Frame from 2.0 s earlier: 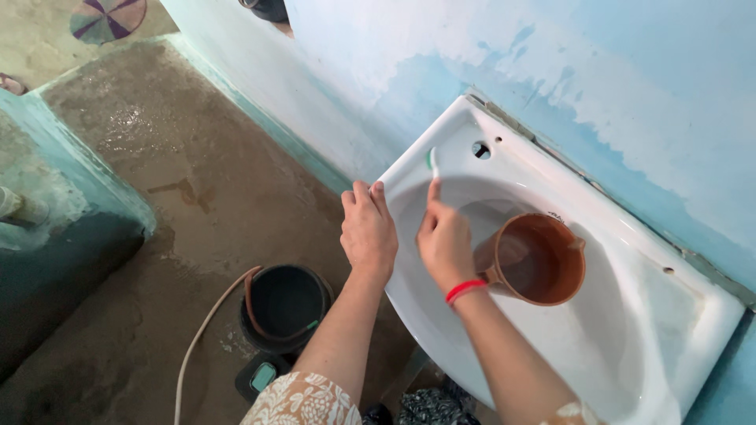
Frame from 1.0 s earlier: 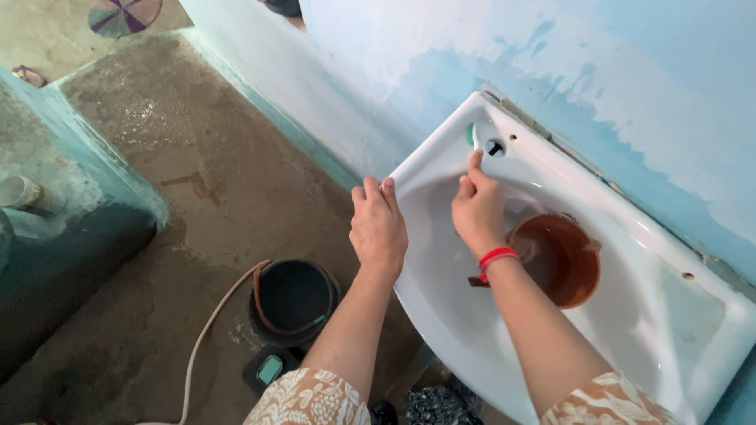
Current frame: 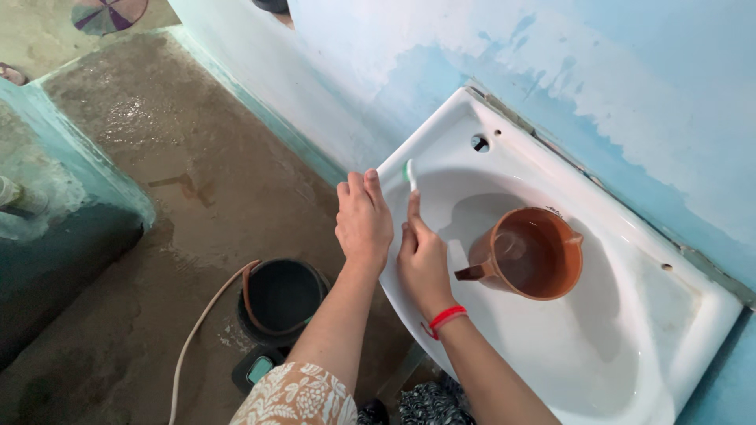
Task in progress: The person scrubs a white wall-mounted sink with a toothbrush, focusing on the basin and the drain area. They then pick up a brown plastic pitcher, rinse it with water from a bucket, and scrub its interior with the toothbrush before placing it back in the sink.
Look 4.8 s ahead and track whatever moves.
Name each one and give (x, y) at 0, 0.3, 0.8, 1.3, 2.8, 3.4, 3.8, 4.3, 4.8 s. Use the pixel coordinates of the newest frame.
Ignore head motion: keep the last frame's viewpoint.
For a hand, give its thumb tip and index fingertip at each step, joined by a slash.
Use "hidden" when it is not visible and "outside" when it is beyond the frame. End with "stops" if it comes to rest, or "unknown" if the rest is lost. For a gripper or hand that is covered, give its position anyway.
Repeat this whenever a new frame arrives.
toothbrush with green bristles: (412, 184) (411, 218) (408, 277) (453, 328) (452, 347) (421, 311) (413, 291) (397, 257) (400, 259)
left hand: (372, 173)/(370, 186) (371, 174)/(369, 186) (384, 184)/(367, 189) (403, 260)/(382, 211) (362, 229)/(376, 219) (368, 228)/(378, 220) (369, 229)/(385, 222) stops
right hand: (409, 230)/(415, 192) (403, 264)/(396, 226) (439, 325)/(420, 279) (463, 363)/(448, 317) (476, 386)/(464, 343) (436, 346)/(431, 309) (431, 333)/(426, 292) (407, 305)/(411, 260) (413, 298)/(410, 260)

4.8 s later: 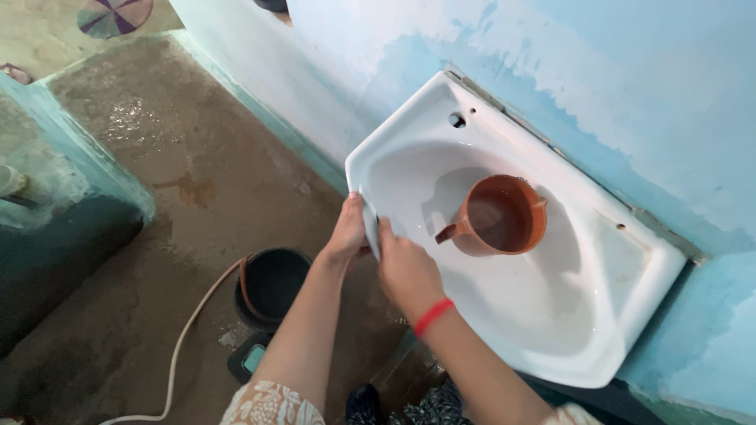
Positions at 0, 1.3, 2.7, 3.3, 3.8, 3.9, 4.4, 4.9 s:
toothbrush with green bristles: (374, 216) (438, 301) (494, 338) (465, 314) (463, 302) (462, 300) (435, 292) (431, 259)
left hand: (351, 194)/(365, 193) (393, 230)/(381, 223) (395, 234)/(378, 231) (393, 235)/(343, 222) (396, 235)/(349, 210) (396, 237)/(350, 212) (393, 240)/(345, 212) (407, 177)/(411, 179)
right hand: (386, 249)/(384, 218) (469, 332)/(449, 294) (540, 386)/(509, 337) (489, 350)/(477, 320) (480, 332)/(478, 326) (479, 324)/(474, 320) (447, 305)/(435, 293) (433, 261)/(429, 252)

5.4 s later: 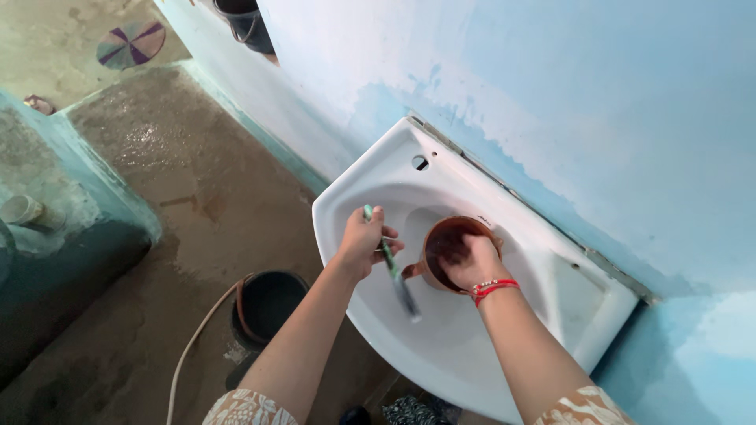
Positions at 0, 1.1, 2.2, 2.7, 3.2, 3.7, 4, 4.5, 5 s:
toothbrush with green bristles: (391, 262) (487, 224) (467, 183) (466, 174) (454, 161) (461, 169) (457, 167) (457, 170) (435, 167)
left hand: (378, 213)/(381, 219) (418, 258)/(421, 242) (388, 191)/(393, 146) (390, 191)/(398, 149) stops
right hand: (465, 239)/(452, 235) (488, 235)/(489, 240) (495, 210)/(474, 181) (493, 205)/(471, 170) (492, 203)/(468, 164) (496, 209)/(470, 171) (488, 199)/(466, 165) (457, 203)/(463, 167) (413, 183)/(423, 176)

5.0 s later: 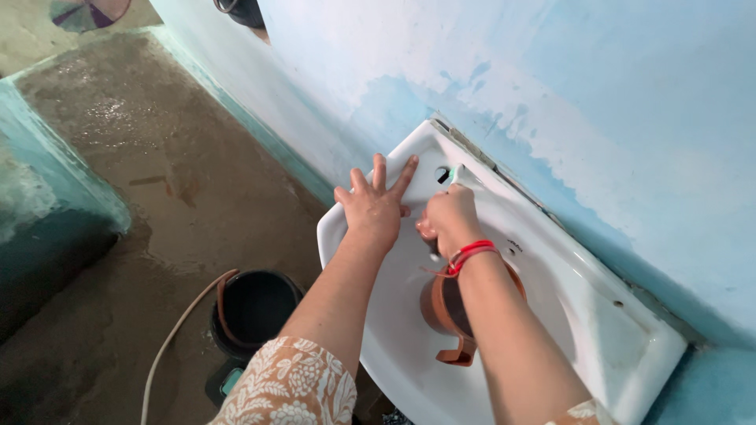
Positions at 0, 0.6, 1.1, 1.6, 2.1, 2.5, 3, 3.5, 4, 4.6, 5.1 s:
toothbrush with green bristles: (454, 183) (454, 192) (466, 178) (467, 190) (506, 201) (482, 186) (488, 188) (525, 233) (547, 226) (500, 218) (572, 280)
right hand: (428, 201)/(438, 191) (436, 199)/(442, 193) (464, 207)/(473, 192) (467, 204)/(461, 207) (504, 232)/(497, 184) (498, 204)/(457, 158) (500, 201)/(461, 158) (531, 252)/(505, 203) (545, 241)/(526, 192) (517, 243)/(483, 191) (573, 298)/(544, 246)

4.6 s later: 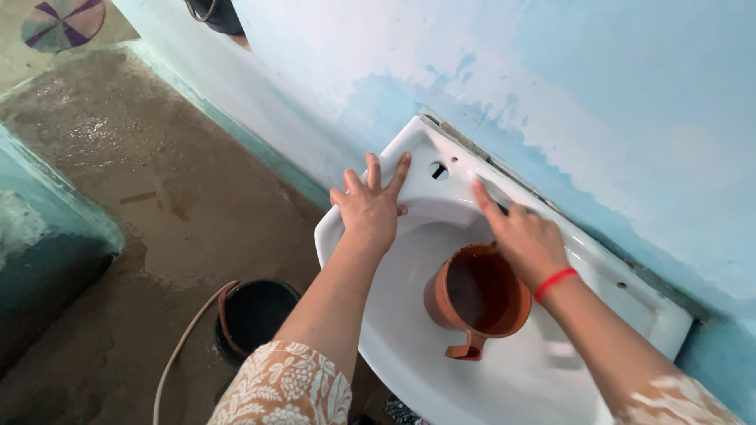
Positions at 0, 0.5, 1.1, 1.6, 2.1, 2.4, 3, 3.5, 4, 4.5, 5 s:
toothbrush with green bristles: (500, 207) (577, 264) (591, 300) (632, 343) (646, 363) (642, 369) (652, 370) (645, 367) (649, 362) (642, 370) outside
brown plastic pitcher: (480, 293) (480, 293) (480, 293) (480, 293) (480, 293) (480, 293) (480, 293) (480, 293) (480, 293) (486, 300) (490, 304)
left hand: (402, 210)/(409, 157) (403, 208)/(409, 157) (427, 233)/(474, 182) (537, 247)/(511, 201) (596, 327)/(560, 244) (596, 336)/(561, 264) (595, 341)/(554, 256) (589, 338)/(551, 254) (566, 325)/(563, 289) (505, 325)/(519, 301) (426, 367)/(395, 317)
right hand: (519, 231)/(481, 180) (579, 283)/(547, 232) (585, 322)/(570, 259) (605, 367)/(653, 323) (617, 382)/(671, 341) (612, 390)/(664, 351) (621, 388)/(670, 347) (623, 384)/(661, 339) (628, 377)/(663, 335) (621, 391)/(650, 345) outside/(629, 403)

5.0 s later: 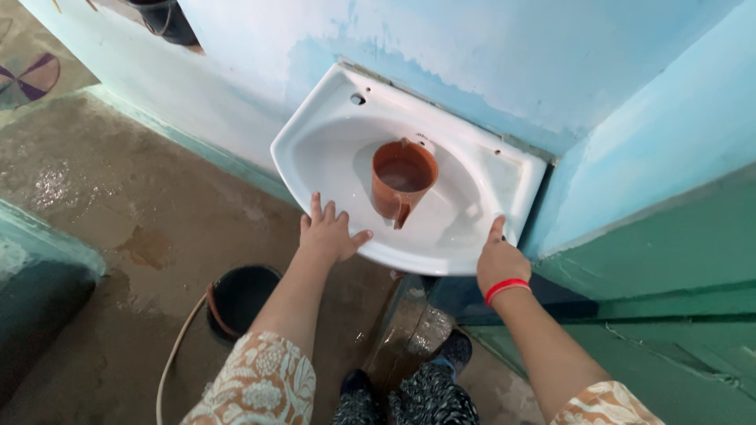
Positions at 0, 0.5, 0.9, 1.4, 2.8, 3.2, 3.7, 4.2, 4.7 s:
toothbrush with green bristles: (503, 236) (461, 250) (421, 248) (455, 249) (393, 115) (405, 119) (393, 107) (488, 153) (515, 167)
left hand: (369, 232)/(342, 213) (376, 236)/(351, 216) (375, 236)/(354, 216) (376, 245)/(353, 222) (319, 149)/(338, 105) (322, 154)/(339, 101) (323, 145)/(341, 98) (336, 138)/(342, 95) (443, 150)/(461, 134)
right hand: (494, 256)/(508, 217) (471, 268)/(464, 252) (436, 266)/(423, 241) (470, 267)/(464, 259) (397, 122)/(399, 124) (413, 128)/(412, 129) (401, 117)/(399, 116) (492, 166)/(489, 166) (513, 187)/(523, 168)

